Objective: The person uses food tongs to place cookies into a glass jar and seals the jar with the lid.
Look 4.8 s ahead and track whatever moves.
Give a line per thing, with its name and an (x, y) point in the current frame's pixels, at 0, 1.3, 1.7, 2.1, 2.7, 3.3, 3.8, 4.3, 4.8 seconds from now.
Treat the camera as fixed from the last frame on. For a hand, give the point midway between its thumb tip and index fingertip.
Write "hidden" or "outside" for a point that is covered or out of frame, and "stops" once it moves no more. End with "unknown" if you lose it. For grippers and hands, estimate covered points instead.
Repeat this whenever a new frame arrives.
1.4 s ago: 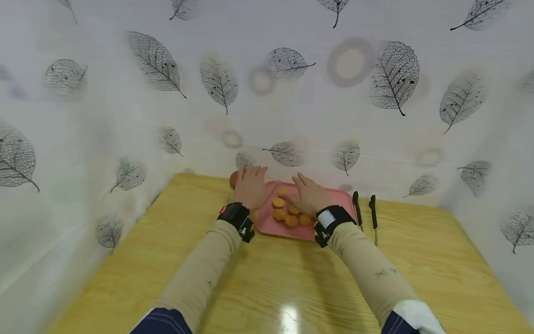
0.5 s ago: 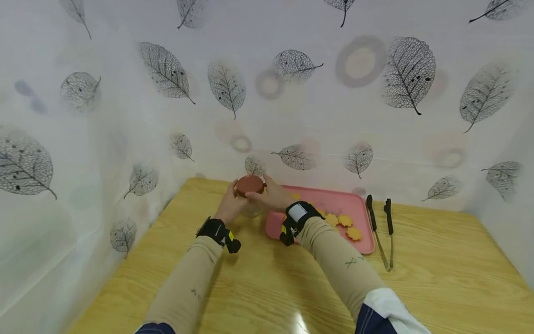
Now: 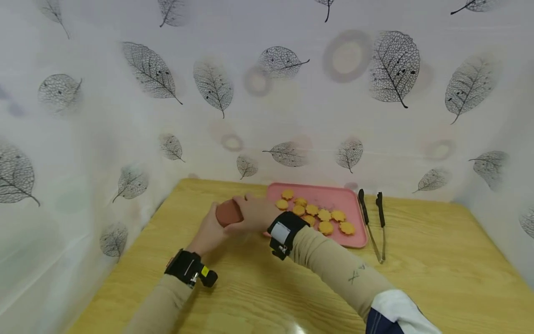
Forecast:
clear glass jar: (233, 227) (303, 281) (304, 286) (305, 286) (314, 283) stops
reddish-brown jar lid: (229, 212) (310, 269) (310, 273) (312, 273) (354, 288) stops
black-tipped metal food tongs: (375, 225) (375, 225) (375, 225) (375, 225) (375, 225) (374, 221) (383, 210) (380, 232) (377, 238)
left hand: (232, 216) (323, 280) (322, 284) stops
right hand: (227, 216) (303, 276) (297, 275) (304, 278) (351, 285) (378, 217) (381, 211) (379, 239) (376, 242)

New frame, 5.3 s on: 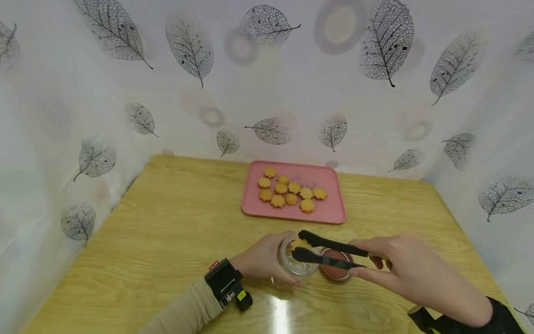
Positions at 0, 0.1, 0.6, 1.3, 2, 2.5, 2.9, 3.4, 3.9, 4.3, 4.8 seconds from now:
black-tipped metal food tongs: (346, 257) (346, 261) (343, 261) (337, 216) (333, 218) (338, 217) (349, 240) (347, 263) (343, 263) (343, 262) (355, 205)
golden flower-shaped cookie: (300, 246) (300, 249) (298, 253) (296, 257) (295, 257) (295, 257) (295, 256) hidden hidden hidden hidden
golden flower-shaped cookie: (307, 206) (307, 206) (307, 206) (307, 206) (307, 205) (308, 201) (306, 221) (302, 250) (298, 250) hidden hidden
right hand: (349, 258) (347, 263) (343, 261) (338, 217) (332, 221) (337, 221) (349, 242) (349, 265) (343, 265) (343, 265) (359, 212)

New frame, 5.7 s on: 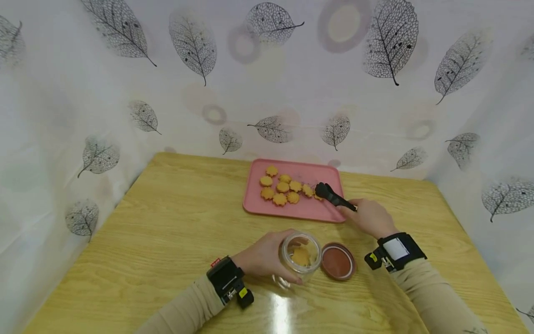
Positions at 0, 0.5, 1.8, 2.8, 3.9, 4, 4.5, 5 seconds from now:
black-tipped metal food tongs: (344, 203) (346, 203) (341, 260) (344, 207) (332, 204) stops
right hand: (343, 207) (344, 208) (342, 265) (349, 213) (332, 206) stops

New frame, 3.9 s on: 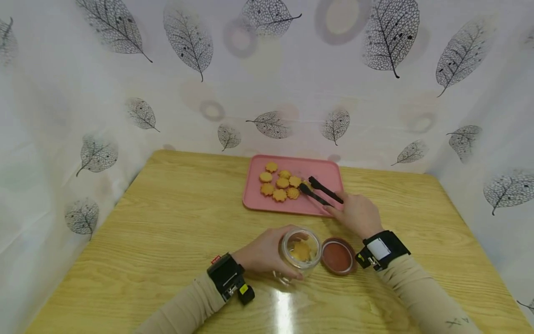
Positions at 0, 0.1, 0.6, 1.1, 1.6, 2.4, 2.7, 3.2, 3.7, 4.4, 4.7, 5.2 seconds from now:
black-tipped metal food tongs: (332, 199) (332, 199) (332, 199) (335, 200) (348, 211) (341, 257) (340, 258) (338, 256) (342, 232) (322, 201) stops
golden flower-shaped cookie: (307, 186) (307, 186) (310, 183) (312, 182) (315, 189) (299, 241) (298, 242) hidden hidden hidden hidden hidden
right hand: (332, 202) (332, 203) (331, 204) (333, 203) (351, 217) (343, 261) (340, 264) (341, 261) (345, 238) (321, 204) stops

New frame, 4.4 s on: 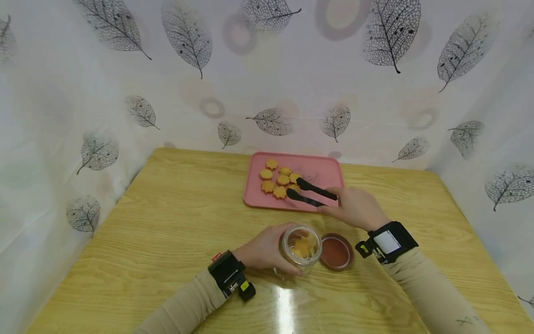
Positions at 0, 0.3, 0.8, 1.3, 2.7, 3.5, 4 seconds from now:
black-tipped metal food tongs: (322, 198) (319, 197) (319, 197) (324, 202) (346, 246) (340, 250) (340, 250)
golden flower-shaped cookie: (294, 189) (294, 189) (292, 189) (298, 193) (300, 234) (297, 239) hidden
right hand: (321, 201) (320, 199) (320, 200) (323, 204) (348, 251) (342, 254) (342, 254)

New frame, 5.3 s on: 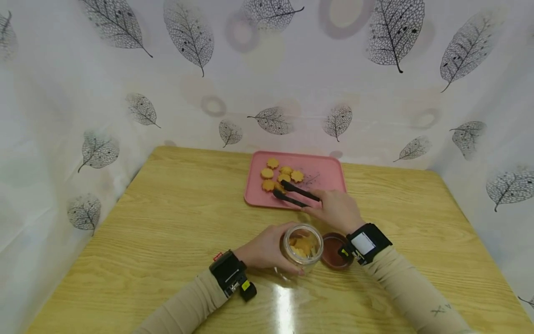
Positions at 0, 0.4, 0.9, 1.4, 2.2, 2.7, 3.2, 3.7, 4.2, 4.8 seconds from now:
black-tipped metal food tongs: (308, 199) (310, 200) (318, 201) (338, 205) (350, 251) (347, 253) (348, 233) (335, 181) (323, 183) (321, 188)
golden flower-shaped cookie: (279, 187) (279, 186) (287, 183) (301, 182) (301, 235) (298, 237) hidden hidden hidden hidden
right hand: (305, 202) (306, 204) (317, 210) (341, 211) (356, 254) (354, 256) (353, 236) (335, 189) (321, 191) (318, 196)

